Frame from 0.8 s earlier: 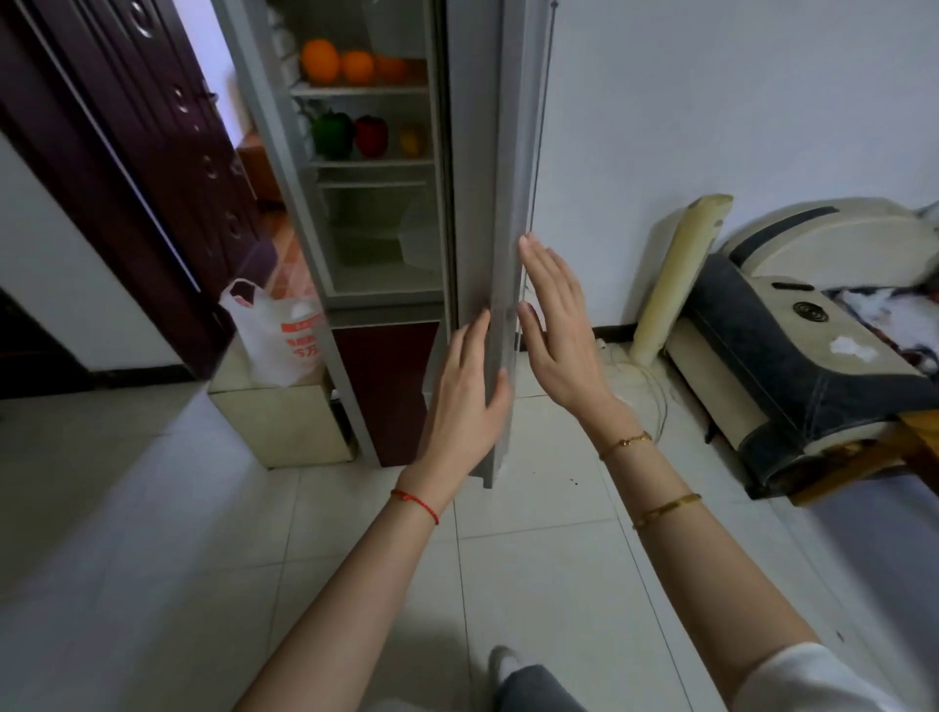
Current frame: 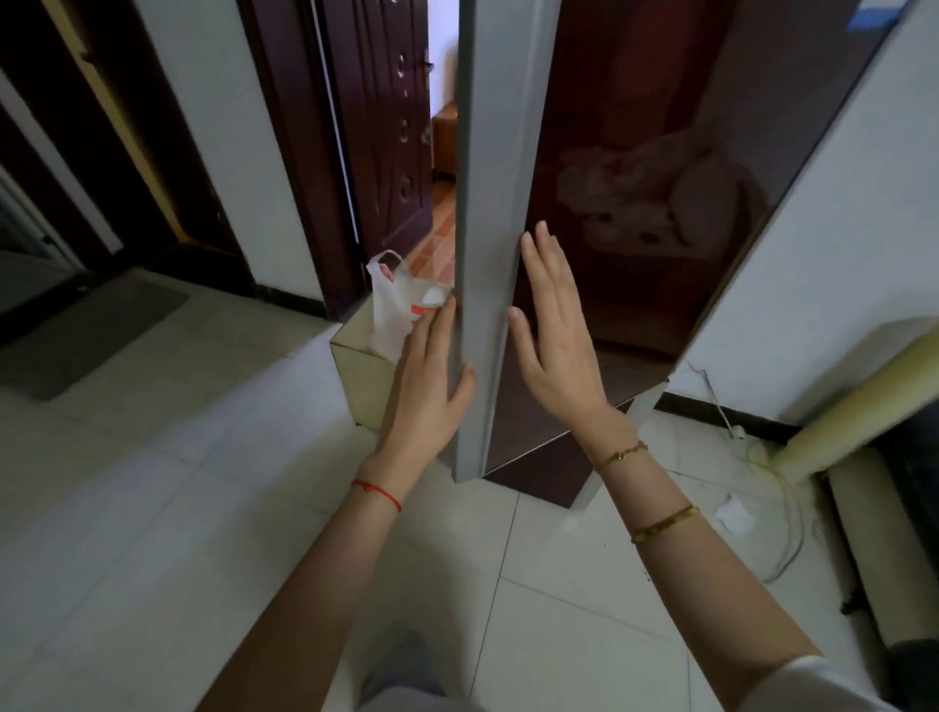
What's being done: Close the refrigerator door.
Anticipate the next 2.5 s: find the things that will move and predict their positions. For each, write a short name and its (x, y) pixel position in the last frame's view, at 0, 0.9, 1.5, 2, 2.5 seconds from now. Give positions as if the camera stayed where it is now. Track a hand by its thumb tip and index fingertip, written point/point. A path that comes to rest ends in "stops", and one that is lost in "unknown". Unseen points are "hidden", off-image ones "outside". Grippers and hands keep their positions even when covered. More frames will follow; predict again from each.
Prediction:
dark red refrigerator door: (646, 206) (574, 126) (587, 115) (586, 126) (586, 126)
left hand: (470, 359)/(449, 292) (415, 208)/(413, 161) (427, 191)/(427, 144) (424, 188)/(428, 143) (421, 207)/(434, 174)
right hand: (516, 301)/(537, 238) (449, 173)/(462, 131) (455, 156)/(471, 111) (462, 164)/(486, 121) (489, 222)/(523, 192)

